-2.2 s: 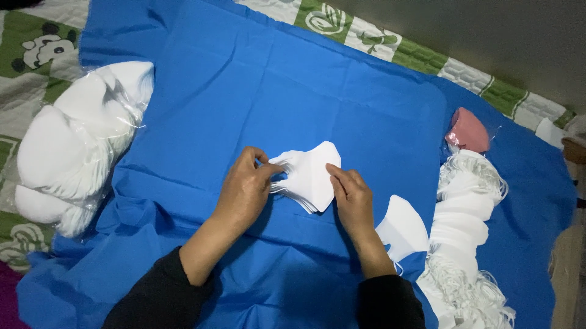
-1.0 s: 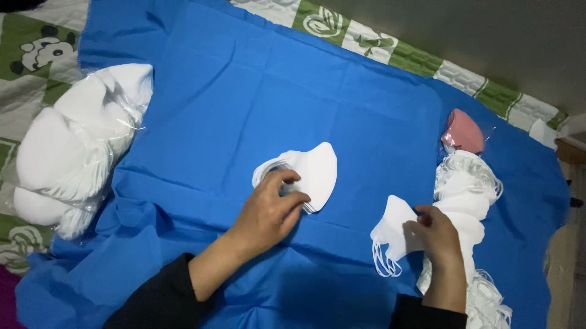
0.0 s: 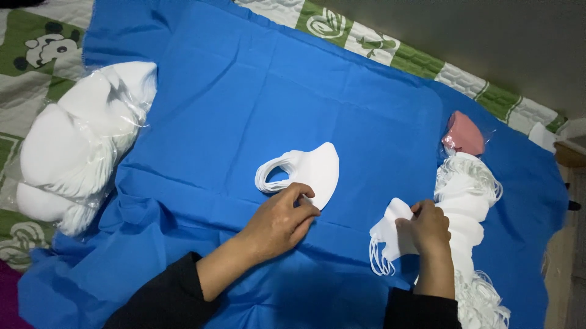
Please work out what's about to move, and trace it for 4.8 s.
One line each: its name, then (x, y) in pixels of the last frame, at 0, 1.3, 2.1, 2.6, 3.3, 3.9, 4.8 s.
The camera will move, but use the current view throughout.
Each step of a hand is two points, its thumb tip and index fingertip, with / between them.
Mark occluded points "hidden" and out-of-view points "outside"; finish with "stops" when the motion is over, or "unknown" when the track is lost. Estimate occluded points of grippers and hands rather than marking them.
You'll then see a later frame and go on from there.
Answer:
white face mask: (395, 229) (332, 213) (315, 173) (313, 175) (315, 170) stops
white face mask: hidden (350, 243) (350, 243) (350, 243) (350, 243) (340, 233) (343, 211)
left hand: (311, 217)/(313, 216) (308, 210)/(310, 206) (269, 170)/(280, 173) (263, 171)/(279, 171) (291, 184)/(300, 185) (317, 228)/(327, 211) (311, 211)/(311, 183)
right hand: (399, 222)/(414, 214) (349, 221)/(357, 183) (332, 179)/(332, 164) (327, 181)/(329, 168) (364, 221)/(381, 207) (356, 226)/(364, 215) (364, 208)/(373, 192)

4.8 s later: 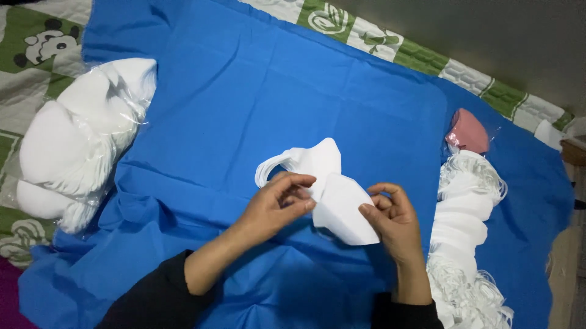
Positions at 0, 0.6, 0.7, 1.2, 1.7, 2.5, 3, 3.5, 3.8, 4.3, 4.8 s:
stack of white face masks: (312, 162) (312, 162) (312, 162) (312, 162) (312, 162) (311, 192) (302, 199) (303, 199) stops
white face mask: (343, 209) (331, 179) (330, 175) (314, 171) (315, 172) hidden hidden hidden hidden hidden hidden
left hand: (312, 209)/(312, 182) (291, 175)/(294, 162) (286, 166)/(291, 156) (280, 160)/(286, 150) (296, 170)/(285, 144) (303, 195)/(306, 177) (296, 206)/(301, 183) (294, 206)/(297, 181) (292, 214)/(299, 184) (298, 216)/(301, 188) (298, 215)/(302, 188)
right hand: (365, 207)/(374, 191) (358, 185)/(366, 168) (352, 180)/(359, 164) (336, 177)/(336, 164) (335, 177)/(355, 162) (308, 201)/(336, 167) (309, 221)/(316, 187) (305, 224)/(321, 177) (316, 231)/(332, 182) (309, 230)/(325, 181) (309, 227)/(323, 181)

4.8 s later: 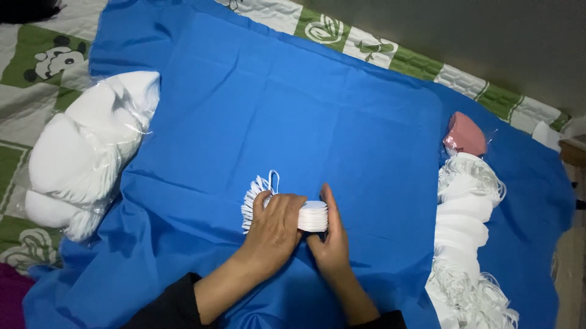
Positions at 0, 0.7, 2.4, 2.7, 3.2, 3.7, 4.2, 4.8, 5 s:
clear plastic bag: hidden hidden hidden hidden hidden (424, 234) (329, 154) (276, 131) (276, 133)
left hand: (301, 226)/(305, 198) (282, 238)/(287, 209) (285, 207)/(267, 186) (284, 206)/(266, 183) (286, 202)/(266, 182) (289, 199)/(291, 181) (286, 194)/(274, 145) (257, 169)/(248, 135) (259, 169)/(262, 137)
right hand: (313, 237)/(326, 190) (326, 225)/(323, 205) unknown

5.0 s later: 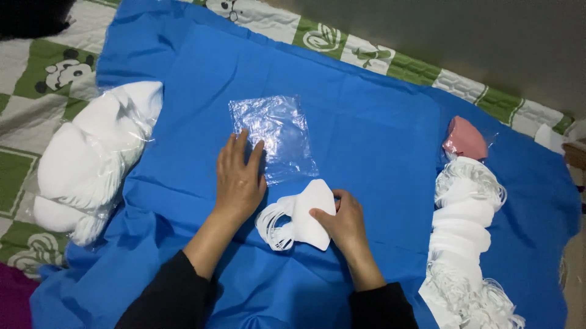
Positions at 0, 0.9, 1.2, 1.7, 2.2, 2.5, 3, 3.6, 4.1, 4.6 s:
stack of white face masks: (304, 215) (285, 220) (286, 217) (286, 218) (279, 209) (276, 209) (283, 197) (292, 197) (292, 187) (287, 192)
clear plastic bag: (274, 140) (291, 152) (294, 154) (293, 155) (279, 157) (281, 158) (277, 154) (277, 159) (275, 154) (283, 161)
left hand: (258, 174)/(260, 144) (271, 179)/(275, 173) (270, 179)/(277, 174) (277, 198)/(276, 182) (270, 190)/(265, 174) (268, 187)/(265, 176) (262, 193)/(273, 170) (260, 205)/(283, 181) (267, 198)/(280, 169) (278, 203)/(282, 179)
right hand: (310, 214)/(333, 195) (296, 216)/(301, 188) (294, 210)/(298, 187) (296, 208)/(307, 181) (284, 233)/(294, 193) (296, 221)/(279, 196) (309, 200)/(295, 176) (297, 208)/(298, 179) (295, 203)/(295, 177) (297, 213)/(284, 185)

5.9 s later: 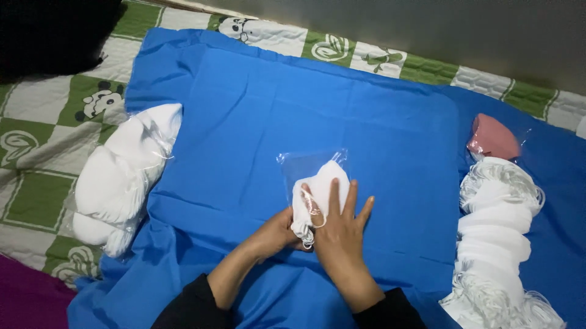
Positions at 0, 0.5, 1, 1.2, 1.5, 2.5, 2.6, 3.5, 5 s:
stack of white face masks: (320, 194) (321, 188) (320, 188) (320, 190) (324, 189) (324, 189) (324, 189) (325, 192) (285, 199)
clear plastic bag: (316, 183) (318, 186) (319, 187) (320, 188) (321, 189) (324, 192) (324, 193) (325, 191) (285, 199)
left hand: (308, 235)/(311, 212) (307, 240)/(313, 224) (308, 238)/(314, 235) (294, 231)/(295, 218) (301, 224)/(309, 206) (298, 206)/(297, 203) (299, 209)/(300, 204) (295, 211)/(288, 210) (252, 219)/(260, 201)
right hand: (320, 216)/(306, 191) (320, 213)/(305, 187) (308, 222)/(299, 189) (313, 243)/(304, 217) (332, 236)/(327, 216) (317, 259)/(307, 240) (326, 256)/(315, 239) (342, 218)/(343, 224) (337, 223)/(326, 219)

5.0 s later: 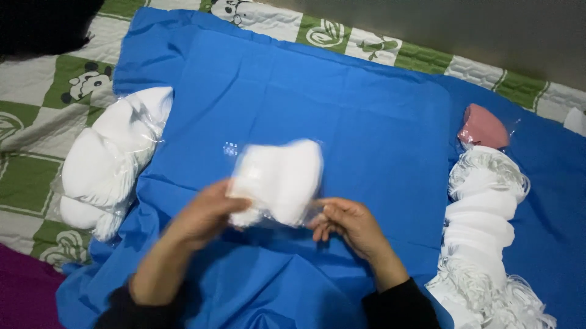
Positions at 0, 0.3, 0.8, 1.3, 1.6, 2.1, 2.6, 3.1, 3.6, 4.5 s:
stack of white face masks: (277, 183) (95, 143) (131, 161) stops
clear plastic bag: (277, 183) (95, 145) (131, 163) stops
white face mask: hidden hidden hidden outside outside outside outside (478, 326) (478, 321) outside
left hand: (244, 203)/(252, 185) (102, 178)/(102, 175) (174, 205)/(172, 194) (252, 206)/(252, 192) (256, 206)/(255, 191) (257, 208)/(258, 193) (259, 213)/(260, 198) stops
right hand: (329, 208)/(318, 204) (330, 198)/(321, 191) (491, 274)/(499, 268) outside outside outside outside outside outside outside

